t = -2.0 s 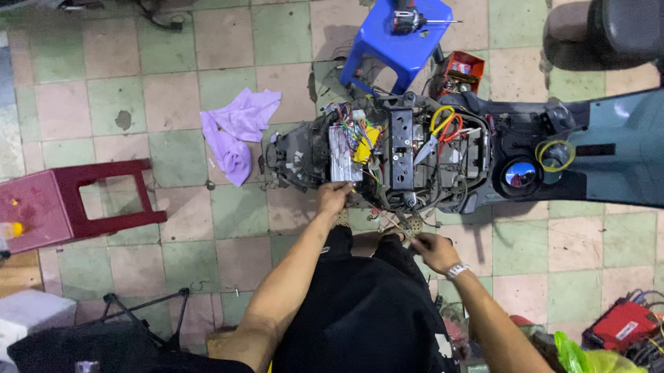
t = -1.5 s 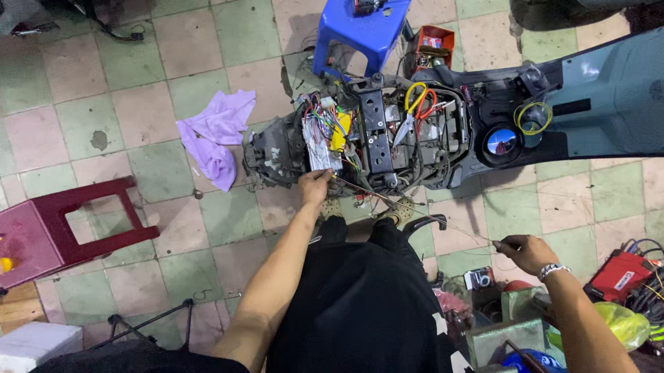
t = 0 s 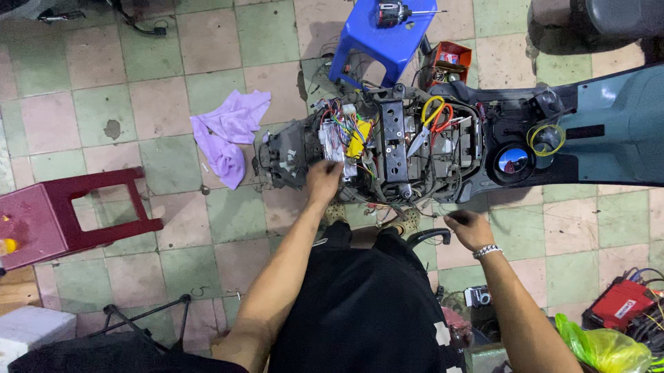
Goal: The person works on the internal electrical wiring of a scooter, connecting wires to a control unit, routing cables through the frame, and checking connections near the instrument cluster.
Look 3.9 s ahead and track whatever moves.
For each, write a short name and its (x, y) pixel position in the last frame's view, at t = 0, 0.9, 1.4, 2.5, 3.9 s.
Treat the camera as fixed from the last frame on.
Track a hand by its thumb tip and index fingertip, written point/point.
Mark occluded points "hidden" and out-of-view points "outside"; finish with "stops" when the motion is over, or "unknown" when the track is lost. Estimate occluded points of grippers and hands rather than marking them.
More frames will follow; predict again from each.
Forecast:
black wiring harness with translucent plug: (375, 189) (388, 147) (390, 168) (365, 164) (359, 170)
left hand: (342, 164)/(338, 165) (376, 138)/(379, 136) (373, 162)/(374, 158) (353, 151)/(357, 144) (359, 158)/(357, 156)
right hand: (446, 218)/(450, 217) (380, 162)/(377, 163) (381, 177)/(378, 180) (360, 178)/(365, 174) (362, 170)/(365, 169)

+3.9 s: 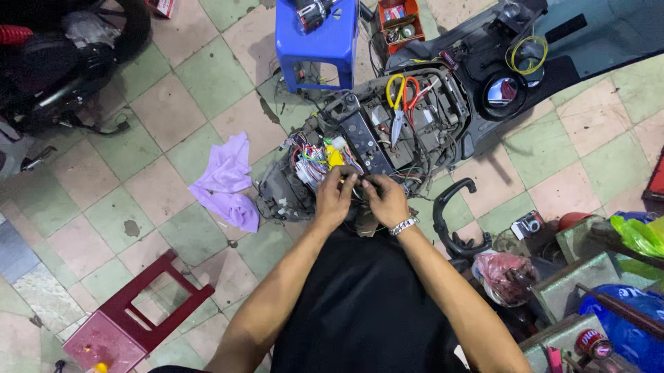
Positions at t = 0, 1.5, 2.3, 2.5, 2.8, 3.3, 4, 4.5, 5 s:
thin long wire: hidden hidden (370, 241) (366, 225) (370, 230) hidden hidden hidden hidden
black wiring harness with translucent plug: (361, 181) (364, 187) (377, 191) (377, 191) (377, 191) (373, 182) (361, 189) (347, 176) (346, 178)
white connector with colored controller wires: (324, 129) (324, 129) (324, 129) (324, 129) (324, 129) (324, 129) (324, 154) (327, 154) (335, 151)
left hand: (354, 176)/(352, 174) (398, 230)/(395, 226) (362, 232)/(353, 228) (354, 226)/(356, 214) (357, 209)/(350, 218) (337, 165)/(337, 159) (333, 161)/(334, 155) (338, 159)/(337, 157) (343, 185)/(338, 170)
right hand: (364, 183)/(366, 179) (366, 181)/(369, 175) (448, 246)/(451, 240) (451, 252)/(453, 247) (452, 249)/(456, 236) (381, 185)/(375, 173) (361, 195)/(365, 184) (351, 183)/(353, 174) (350, 184)/(352, 177)

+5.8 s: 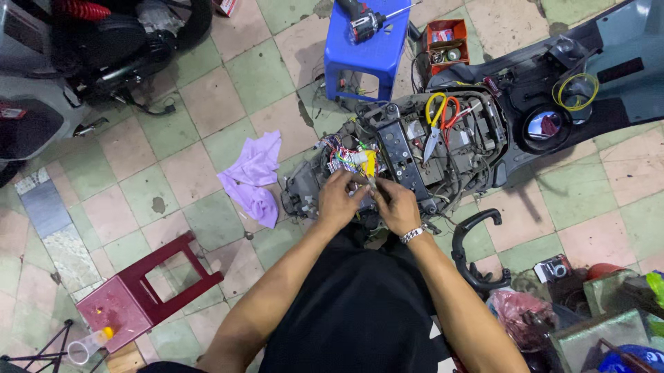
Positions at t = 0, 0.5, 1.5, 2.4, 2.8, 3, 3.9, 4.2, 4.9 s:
black wiring harness with translucent plug: (371, 184) (370, 182) (370, 181) (378, 166) (375, 167) (372, 166) (368, 174) (367, 174) (370, 182)
white connector with colored controller wires: (359, 160) (363, 158) (366, 163) (378, 156) (376, 160) (373, 160) (366, 165) (364, 164) (366, 177)
left hand: (366, 190)/(362, 183) (362, 160)/(363, 153) (368, 165)/(364, 160) (373, 175)/(375, 167) (369, 181)/(370, 169) (373, 182)/(375, 161) (362, 174)/(363, 150) (363, 177)/(361, 159) (363, 184)/(362, 175)
right hand: (371, 189)/(375, 178) (372, 189)/(379, 177) (370, 182)/(378, 178) (378, 161)/(376, 165) (376, 166)/(379, 167) (376, 163)/(371, 166) (369, 181)/(369, 169) (368, 180)/(366, 172) (377, 187)/(379, 177)

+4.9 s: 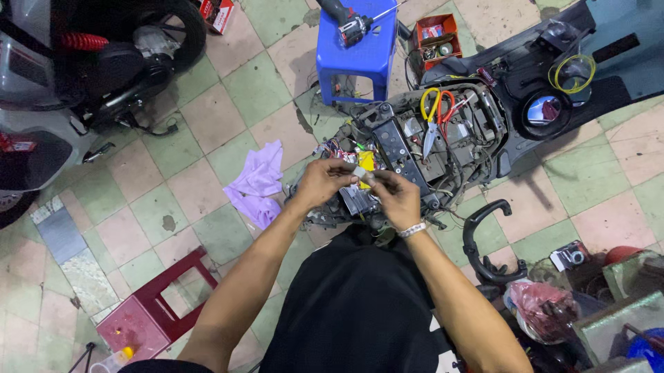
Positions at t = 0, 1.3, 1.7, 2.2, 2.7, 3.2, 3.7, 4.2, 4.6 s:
white connector with colored controller wires: (359, 172) (367, 177) (366, 175) (372, 164) (374, 169) hidden hidden hidden hidden
left hand: (356, 180)/(356, 170) (362, 179)/(361, 173) (363, 181)/(362, 171) (373, 185)/(371, 174) (373, 186)/(372, 176) (361, 189)/(356, 178) (370, 152)/(358, 131) outside outside
right hand: (371, 181)/(373, 171) (373, 188)/(375, 172) (368, 187)/(374, 170) (382, 162)/(377, 167) (378, 172)/(377, 172) (360, 175)/(364, 174) (430, 193)/(429, 182) outside outside

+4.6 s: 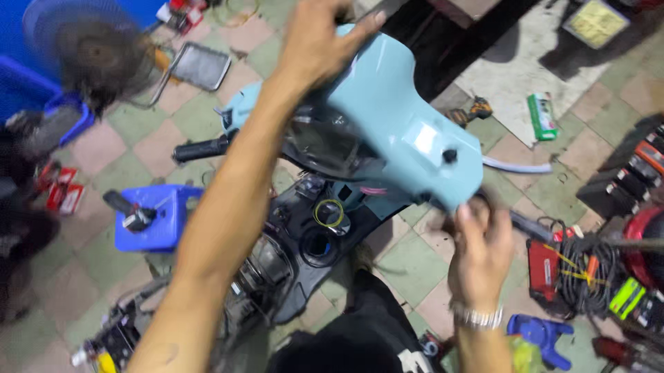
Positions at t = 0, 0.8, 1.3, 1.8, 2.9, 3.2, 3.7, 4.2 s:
light blue instrument cluster cover: (363, 119) (326, 234) (349, 227) stops
wire bundle with green connector: hidden (357, 166) (357, 166) (357, 166) (364, 160) (361, 166) (336, 139) (334, 136)
left hand: (382, 19)/(360, 21) (300, 296)/(304, 286) (350, 148)/(341, 134) (332, 132)/(333, 128) (376, 155)/(366, 152) (370, 158)/(353, 154) (340, 118)/(339, 140) (335, 111)/(333, 129)
right hand: (464, 209)/(477, 184) (430, 270)/(430, 229) (408, 158)/(408, 141) (425, 151)/(425, 133) (423, 153)/(423, 139) (423, 155)/(423, 139) (428, 154)/(427, 139) (428, 154)/(429, 140)

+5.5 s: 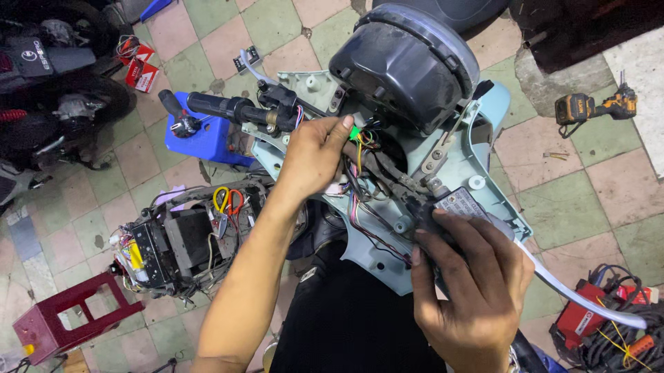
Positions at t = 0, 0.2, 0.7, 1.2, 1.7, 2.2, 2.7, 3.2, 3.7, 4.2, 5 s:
wire bundle with green connector: (355, 134) (355, 129) (362, 139) (378, 148) (379, 150) (381, 148) (381, 151) (380, 154) (358, 148) (341, 157) (343, 151)
left hand: (349, 119)/(348, 144) (353, 111)/(345, 139) (361, 126)/(358, 149) (351, 152)/(363, 157) (309, 189)/(311, 174) (312, 156)/(313, 163) (313, 161)/(315, 168) (312, 165)/(315, 168) (340, 154)/(339, 152) (331, 153)/(341, 152) (337, 142)/(345, 145)
right hand: (419, 249)/(426, 237) (421, 248)/(426, 236) (411, 256)/(416, 245) (347, 192)/(344, 162) (349, 185)/(352, 173) (351, 179)/(358, 173) (350, 179)/(363, 169) (351, 185)/(373, 152) (343, 182)/(351, 158) (337, 186)/(337, 178) (343, 181)/(347, 148)

